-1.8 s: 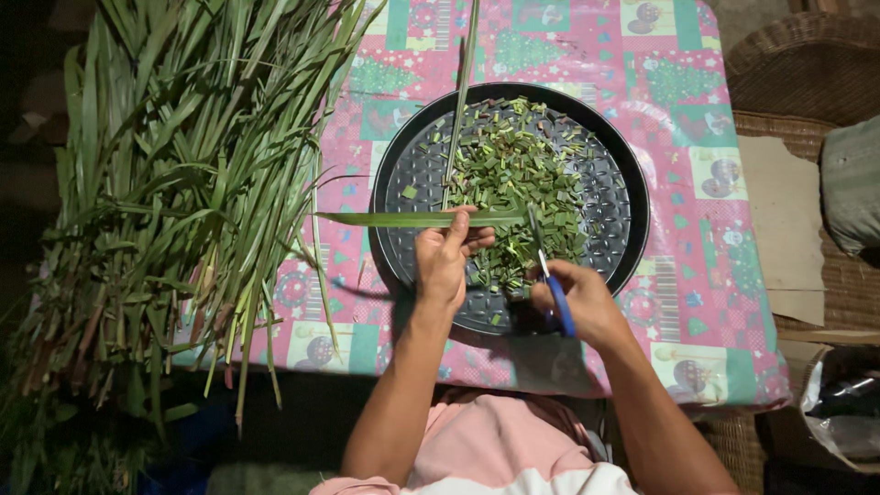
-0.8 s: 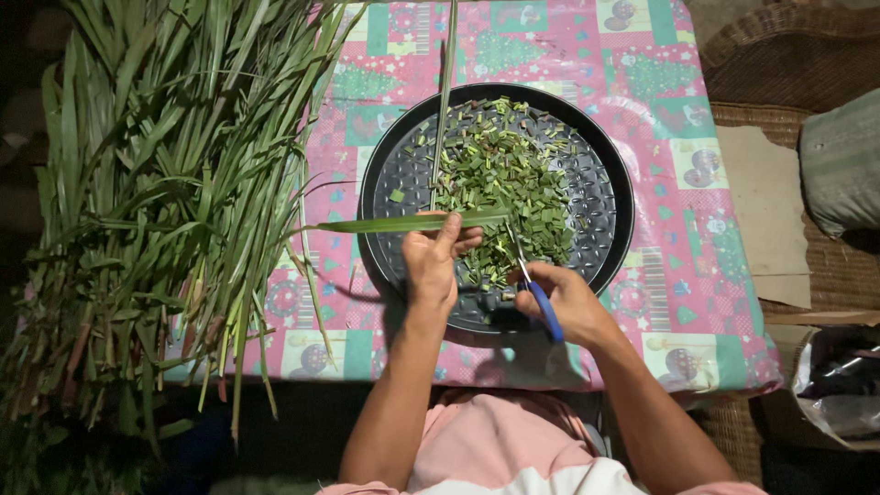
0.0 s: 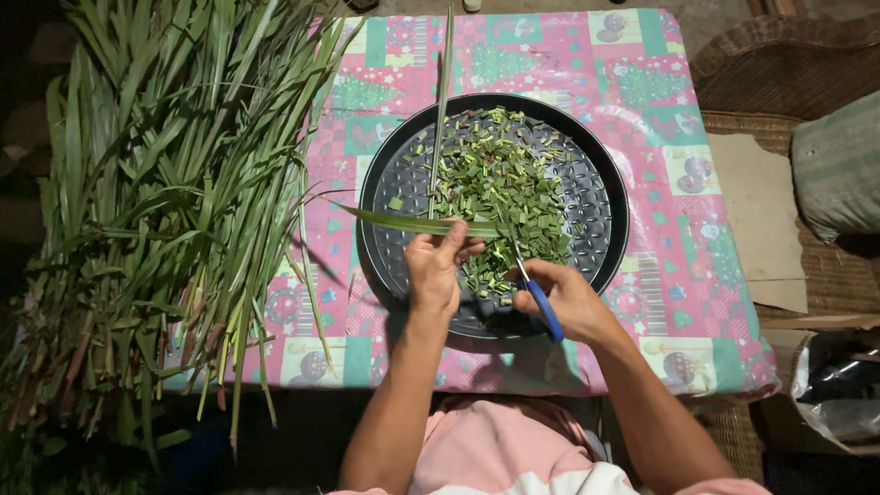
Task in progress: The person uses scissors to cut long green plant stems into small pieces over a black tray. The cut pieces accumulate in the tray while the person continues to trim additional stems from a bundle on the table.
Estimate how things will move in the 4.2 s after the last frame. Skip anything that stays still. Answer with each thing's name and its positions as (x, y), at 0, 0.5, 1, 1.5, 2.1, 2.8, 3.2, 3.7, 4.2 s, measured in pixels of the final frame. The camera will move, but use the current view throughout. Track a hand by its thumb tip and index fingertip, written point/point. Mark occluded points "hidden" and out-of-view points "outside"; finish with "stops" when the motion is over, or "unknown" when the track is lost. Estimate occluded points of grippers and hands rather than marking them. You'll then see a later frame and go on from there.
blue-handled scissors: (528, 279) (531, 272) (530, 275) (528, 292) (532, 293) (531, 289) (528, 287) (531, 299) (536, 286)
flat green leaf blade: (424, 226) (419, 233) (425, 237) (413, 231) (420, 234) (420, 236) (428, 243) (419, 237) (422, 245)
left hand: (460, 225)/(462, 222) (456, 223)/(462, 223) (465, 231)/(467, 228) (450, 228)/(452, 224) (445, 229)/(450, 222) (445, 229)/(451, 226) (464, 238)/(472, 237) (448, 230)/(451, 227) (456, 236)/(464, 230)
right hand: (512, 299)/(511, 281) (511, 293)/(516, 280) (511, 294)/(508, 279) (512, 313)/(512, 295) (516, 313)/(513, 300) (515, 308)/(513, 296) (512, 304)/(509, 284) (515, 320)/(512, 301) (518, 304)/(518, 291)

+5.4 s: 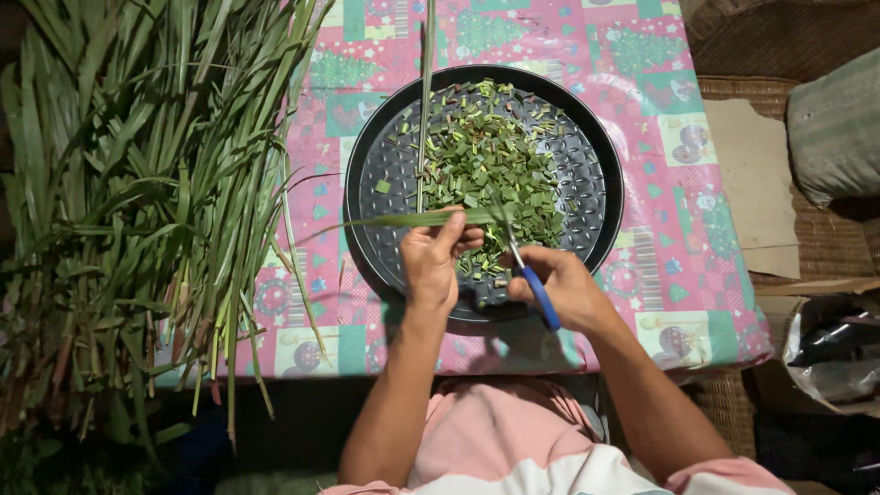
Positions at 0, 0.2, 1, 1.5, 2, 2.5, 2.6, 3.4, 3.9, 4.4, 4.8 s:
blue-handled scissors: (524, 267) (527, 258) (523, 259) (520, 263) (523, 276) (525, 265) (524, 275) (525, 279) (535, 267) (538, 262) (545, 265)
flat green leaf blade: (415, 220) (416, 220) (426, 224) (412, 231) (407, 222) (417, 231) (418, 228) (410, 226) (424, 221) (437, 214) (438, 212)
left hand: (458, 216)/(461, 210) (445, 214)/(455, 209) (445, 218)/(453, 212) (457, 221)/(459, 215) (445, 213)/(443, 208) (450, 218)/(456, 210) (447, 214)/(450, 205) (442, 210)/(444, 200) (453, 208)/(452, 201) (467, 203)/(470, 191) (462, 200)/(460, 195)
right hand: (506, 287)/(503, 264) (506, 281)/(505, 264) (501, 283)/(504, 265) (501, 284)/(498, 262) (507, 299)/(502, 276) (504, 288)/(506, 271) (506, 297)/(504, 281) (509, 303)/(504, 281) (516, 286)/(513, 268) (520, 285)/(518, 256) (525, 286)/(523, 263)

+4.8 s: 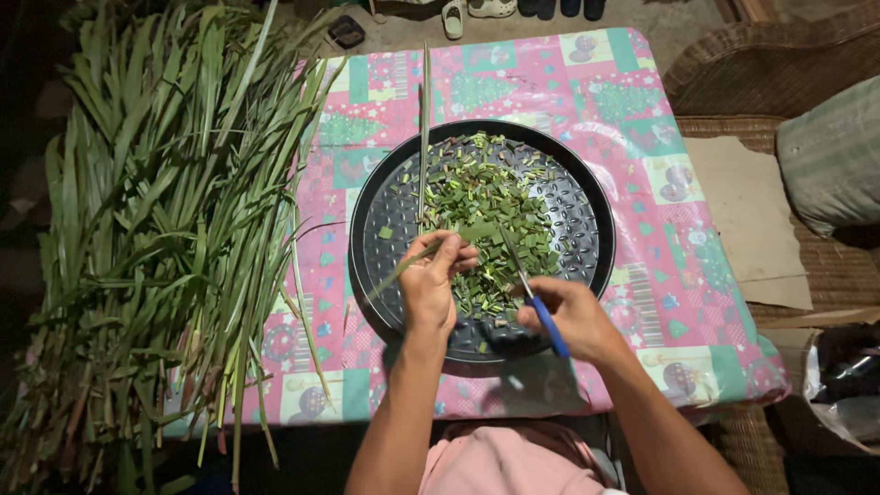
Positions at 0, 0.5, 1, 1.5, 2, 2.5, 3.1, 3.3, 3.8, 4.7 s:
blue-handled scissors: (532, 297) (525, 283) (522, 300) (524, 302) (521, 289) (517, 291) (518, 295) (521, 295) (516, 300) (512, 301)
flat green leaf blade: (429, 250) (435, 250) (434, 246) (433, 239) (429, 249) (443, 252) (444, 254) (445, 251) (455, 253) (460, 247)
right hand: (514, 317)/(512, 295) (506, 309)/(508, 290) (506, 324)/(502, 298) (509, 325)/(507, 306) (505, 312)/(505, 295) (498, 315)/(498, 295) (500, 320)/(498, 297) (502, 319)/(505, 302) (498, 322)/(494, 296) (494, 324)/(494, 304)

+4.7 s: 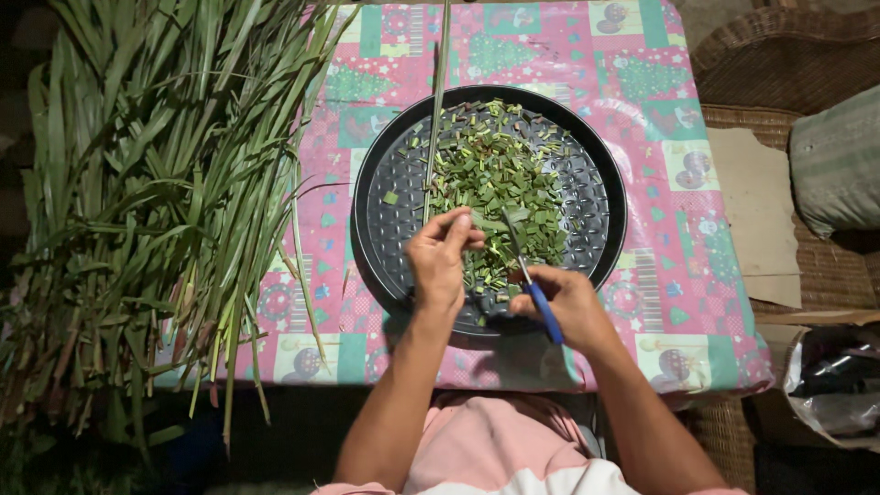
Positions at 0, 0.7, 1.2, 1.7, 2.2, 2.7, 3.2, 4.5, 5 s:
blue-handled scissors: (529, 282) (531, 280) (535, 281) (526, 286) (526, 268) (524, 258) (528, 273) (522, 271) (524, 279)
flat green leaf blade: (481, 223) (480, 226) (490, 230) (490, 221) (479, 205) (488, 207) (479, 198) (493, 216) hidden
left hand: (465, 217)/(469, 211) (465, 220)/(469, 213) (481, 229)/(487, 220) (477, 221)/(481, 212) (466, 209)/(469, 199) (474, 206)/(480, 202) (463, 191)/(463, 187) (484, 214)/(485, 210) (481, 218)/(483, 215)
right hand: (510, 303)/(510, 284) (512, 297)/(510, 284) (517, 301)/(512, 282) (510, 305)/(502, 285) (505, 286)/(503, 270) (501, 279)/(503, 258) (507, 292)/(503, 271) (501, 290)/(499, 265) (504, 299)/(502, 275)

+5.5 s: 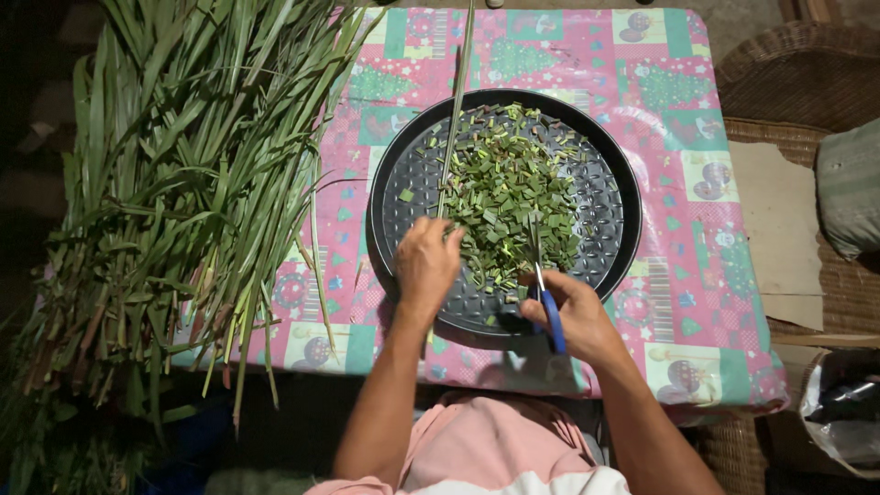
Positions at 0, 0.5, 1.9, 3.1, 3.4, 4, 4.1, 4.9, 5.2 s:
blue-handled scissors: (542, 289) (535, 283) (542, 292) (535, 286) (530, 273) (531, 270) (531, 269) (532, 270) (533, 283)
long thin green stalk: (452, 135) (447, 177) (300, 172) (283, 208) (316, 216) (316, 240) (321, 237) (322, 233) (316, 240)
left hand: (460, 233)/(447, 229) (460, 222)/(465, 229) (424, 200)/(435, 201) (421, 216)/(432, 218) (439, 229)/(451, 230) (445, 232)/(454, 233) (447, 232)/(456, 233) (456, 232)/(464, 234) (447, 225)/(455, 226)
right hand: (521, 307)/(521, 286) (516, 305)/(516, 289) (521, 311)/(520, 286) (517, 303)/(513, 289) (513, 287)/(513, 281) (512, 286)/(511, 270) (513, 282)/(512, 272) (514, 284)/(511, 275) (517, 297)/(518, 294)

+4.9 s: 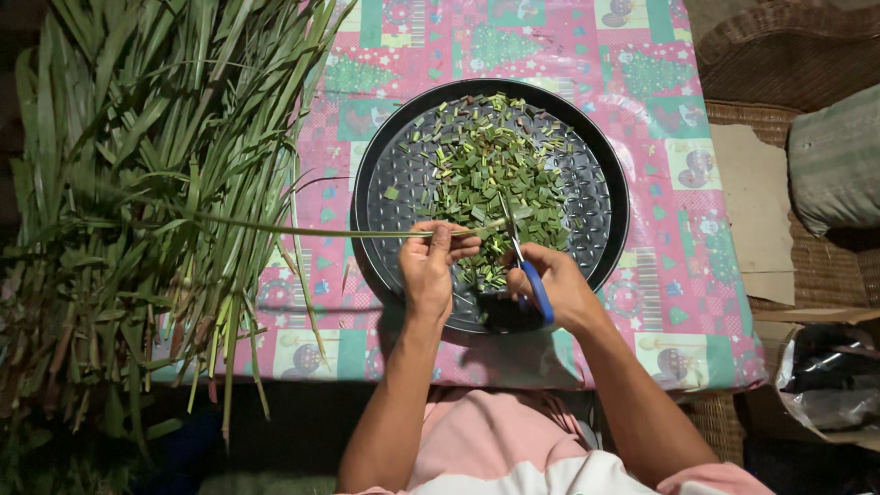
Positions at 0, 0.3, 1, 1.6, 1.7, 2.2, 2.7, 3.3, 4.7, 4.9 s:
blue-handled scissors: (521, 260) (523, 272) (518, 275) (522, 267) (527, 267) (520, 269) (524, 275) (535, 237) (525, 226) (526, 241)
long thin green stalk: (303, 231) (296, 239) (299, 234) (314, 233) (318, 233) (313, 224) (314, 222) (310, 209) (306, 222) (305, 219)
left hand: (443, 224)/(451, 226) (434, 217)/(441, 218) (441, 217)/(449, 218) (455, 223)/(471, 226) (447, 220)/(465, 222) (459, 225)/(470, 226) (445, 217)/(449, 215) (440, 183)/(453, 181) (444, 186)/(456, 182) (442, 190)/(441, 187)
right hand: (504, 275)/(500, 266) (507, 288)/(508, 285) (502, 289)/(504, 290) (505, 281)/(504, 274) (510, 281)/(509, 274) (504, 290)/(503, 272) (508, 286)/(507, 284) (512, 251)/(529, 217) (503, 240)/(522, 211) (506, 257)/(510, 233)

